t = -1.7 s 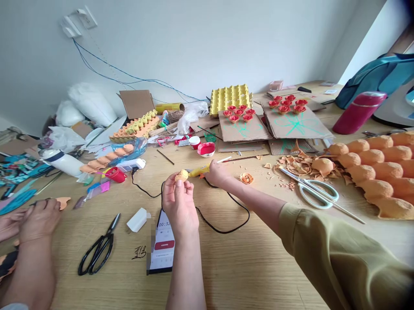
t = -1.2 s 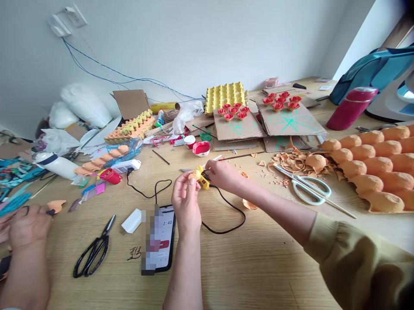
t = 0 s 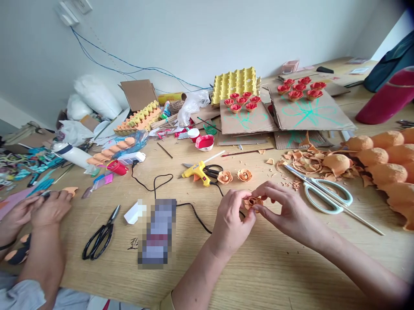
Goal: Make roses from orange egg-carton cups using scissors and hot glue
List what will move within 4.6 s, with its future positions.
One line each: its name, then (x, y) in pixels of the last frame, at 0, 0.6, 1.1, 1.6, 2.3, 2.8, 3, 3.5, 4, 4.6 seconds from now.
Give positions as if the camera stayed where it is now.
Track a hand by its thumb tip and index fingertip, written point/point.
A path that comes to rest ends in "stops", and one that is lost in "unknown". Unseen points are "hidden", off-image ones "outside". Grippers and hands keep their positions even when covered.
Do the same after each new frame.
orange egg-carton rose bud: (254, 202) (279, 201) (288, 209) (288, 209) (293, 206) (284, 201) (282, 202) (268, 214) (264, 216) (264, 218)
orange egg-carton petal cup: (252, 203) (252, 203) (252, 203) (252, 203) (252, 203) (252, 203) (256, 205) (264, 223) stops
left hand: (247, 208)/(253, 198) (210, 188)/(203, 176) (209, 183)/(216, 174) (209, 177)/(217, 168) (207, 183)/(217, 178) (253, 205)/(249, 184) (261, 215)/(258, 194) (270, 229)/(273, 211) stops
right hand: (255, 205)/(252, 205) (282, 203)/(277, 199) (288, 210)/(283, 208) (289, 212)/(283, 210) (292, 208)/(287, 207) (285, 197)/(276, 195) (284, 200)/(276, 199) (277, 218)/(265, 216) (273, 221)/(267, 223) (272, 222)/(264, 223)

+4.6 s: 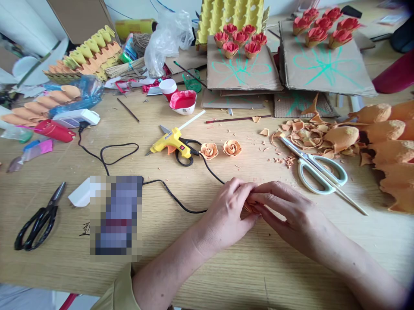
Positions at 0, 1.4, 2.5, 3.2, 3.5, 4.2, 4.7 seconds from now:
orange egg-carton petal cup: (248, 209) (256, 206) stops
left hand: (256, 212)/(264, 193) (262, 205)/(266, 195) (245, 204)/(249, 216) (194, 167)/(198, 189) (211, 176)/(213, 199) (260, 188)/(259, 199) (295, 178)/(285, 204)
right hand: (259, 207)/(249, 208) (276, 193)/(276, 192) (277, 208)/(274, 199) (295, 185)/(286, 195) (253, 244)/(236, 239) unknown

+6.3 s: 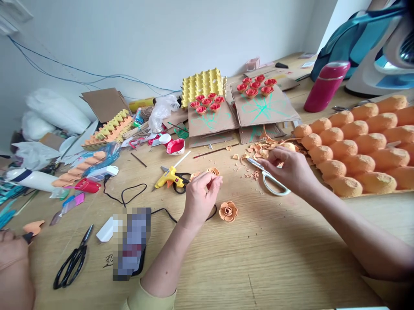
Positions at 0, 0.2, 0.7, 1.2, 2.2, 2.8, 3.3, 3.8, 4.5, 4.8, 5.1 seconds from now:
orange egg-carton rose bud: (228, 211) (228, 211) (228, 210) (233, 215) (233, 215) (230, 212) (237, 198) (231, 213) (179, 192) (200, 197) (197, 196)
orange egg-carton petal cup: (228, 215) (229, 216) (230, 215) (233, 220) (234, 221) (232, 220) (232, 214) (228, 215) stops
left hand: (220, 179)/(221, 188) (237, 215)/(228, 199) (233, 219)/(234, 199) (240, 228)/(238, 205) (240, 233)/(234, 205) (237, 226)/(233, 203) (234, 221)/(227, 199) (236, 226)/(231, 204) (176, 194)/(183, 185) (197, 202)/(206, 190) (193, 201)/(199, 189)
right hand: (260, 162)/(269, 170) (257, 170)/(259, 176) (242, 199)/(251, 207) (235, 220)/(229, 218) (243, 200)/(233, 200) (236, 211)/(230, 211) (242, 197)/(238, 196) (236, 208)/(232, 214) (254, 198)/(249, 209) (236, 207)/(225, 184) (235, 216)/(233, 228)

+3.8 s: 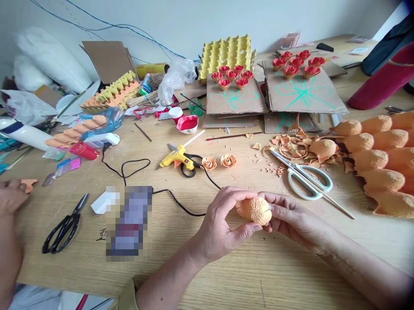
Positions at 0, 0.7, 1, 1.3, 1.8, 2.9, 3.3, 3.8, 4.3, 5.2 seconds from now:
yellow hot glue gun: (177, 157) (177, 157) (177, 157) (177, 157) (177, 157) (177, 157) (174, 156) (209, 132) (281, 179) (301, 182)
orange egg-carton rose bud: (257, 210) (196, 174) (226, 185) (221, 183) (238, 193) (221, 209) (203, 213) (191, 249) (223, 212) (222, 192)
left hand: (263, 226)/(258, 199) (194, 176)/(200, 166) (222, 190)/(230, 176) (216, 189)/(221, 175) (235, 202)/(238, 181) (225, 218)/(232, 188) (209, 222)/(223, 187) (183, 266)/(219, 220) (223, 221)/(233, 195) (228, 201)/(231, 183)
right hand: (265, 205)/(255, 211) (300, 199)/(291, 211) (270, 206)/(255, 173) (267, 216)/(258, 228) (252, 224)/(235, 208) (192, 159)/(192, 156) (180, 164)/(181, 161) (207, 154)/(207, 155) (286, 205)/(270, 201) (290, 208)/(274, 192)

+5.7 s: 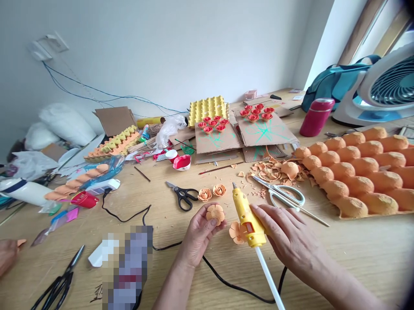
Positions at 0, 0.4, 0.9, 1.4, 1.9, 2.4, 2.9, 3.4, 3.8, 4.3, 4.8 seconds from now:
yellow hot glue gun: (249, 220) (249, 222) (257, 214) (250, 220) (245, 213) (251, 218) (239, 215) (234, 213) (231, 212) (238, 214) (235, 212)
small orange egg-carton scrap: hidden hidden hidden hidden hidden hidden hidden hidden (261, 159) (246, 194) (241, 207)
left hand: (219, 219)/(217, 206) (221, 218)/(219, 206) (225, 227)/(219, 215) (218, 225)/(219, 210) (262, 232)/(256, 219) (263, 240)/(263, 233) (245, 228)/(254, 227) (233, 226)/(245, 225) (229, 222)/(241, 217) (238, 226)/(248, 243) (237, 228)/(249, 231)
right hand: (271, 224)/(252, 209) (267, 228)/(252, 210) (271, 224)/(257, 205) (267, 228)/(251, 210) (262, 238)/(258, 207) (266, 258)/(257, 215) (292, 205)/(295, 215) (268, 167)/(267, 169) (265, 159)/(262, 160) (255, 197)/(247, 201) (258, 223)/(241, 212)

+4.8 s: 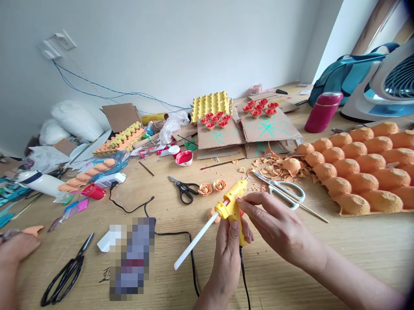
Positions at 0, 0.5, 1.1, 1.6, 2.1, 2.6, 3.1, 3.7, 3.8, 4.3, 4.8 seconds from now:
yellow hot glue gun: (232, 205) (235, 206) (236, 204) (235, 203) (232, 204) (233, 205) (223, 204) (242, 207) stops
small orange egg-carton scrap: (238, 200) (243, 193) (243, 194) (246, 193) (247, 195) (241, 194) (254, 197) (252, 201) (256, 202) hidden hidden
left hand: (233, 220)/(245, 224) (236, 221)/(246, 216) (235, 220)/(246, 222) (237, 219)/(249, 223) (235, 218)/(245, 221) (240, 221)/(240, 213) (223, 215)/(236, 231) (245, 222)/(251, 230) (245, 223)/(251, 238) (236, 220)/(249, 215) (236, 217)/(251, 232)
right hand: (253, 215)/(237, 204) (255, 208)/(242, 203) (255, 209)/(244, 207) (257, 205)/(247, 196) (254, 204)/(247, 196) (251, 210)/(238, 196) (263, 198)/(254, 200) (249, 197)/(253, 209) (253, 196)/(252, 210) (268, 178)/(270, 190) (246, 202)/(253, 208)

